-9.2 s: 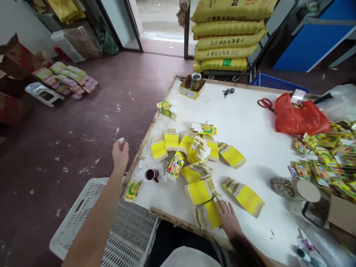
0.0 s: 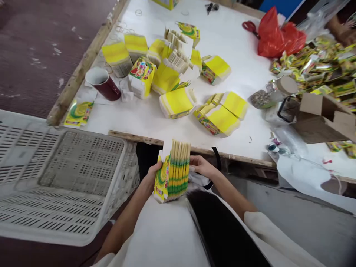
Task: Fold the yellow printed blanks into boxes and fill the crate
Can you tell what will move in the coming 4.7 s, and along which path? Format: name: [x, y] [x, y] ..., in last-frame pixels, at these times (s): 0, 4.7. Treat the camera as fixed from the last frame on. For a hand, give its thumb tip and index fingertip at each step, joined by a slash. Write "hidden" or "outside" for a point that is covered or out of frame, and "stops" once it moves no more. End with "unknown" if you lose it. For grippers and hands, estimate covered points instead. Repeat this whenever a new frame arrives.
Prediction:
right hand: [187, 169]/[179, 164] [227, 167]/[221, 164]

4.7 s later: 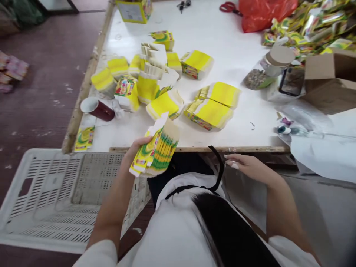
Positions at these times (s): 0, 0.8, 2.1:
stack of yellow-green printed box blanks: [156, 148] [164, 135] [155, 133]
left hand: [153, 139]/[163, 140] [166, 137]/[173, 128] [139, 132]/[136, 127]
right hand: [229, 163]/[223, 159] [150, 146]/[150, 153] [172, 129]/[175, 121]

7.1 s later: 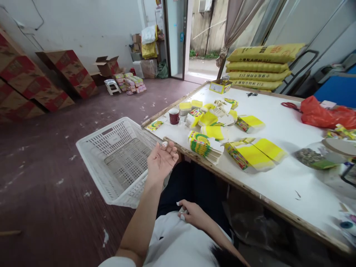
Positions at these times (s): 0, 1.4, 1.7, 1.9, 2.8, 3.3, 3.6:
left hand: [159, 143]/[164, 147] [168, 153]/[194, 152] [170, 156]/[198, 155] [171, 155]/[200, 156] [177, 158]/[202, 164] stops
right hand: [180, 216]/[177, 206] [185, 174]/[184, 171] [190, 171]/[187, 171] [187, 176]/[184, 176] [193, 174]/[192, 177] [193, 172]/[192, 173] [207, 170]/[201, 169]

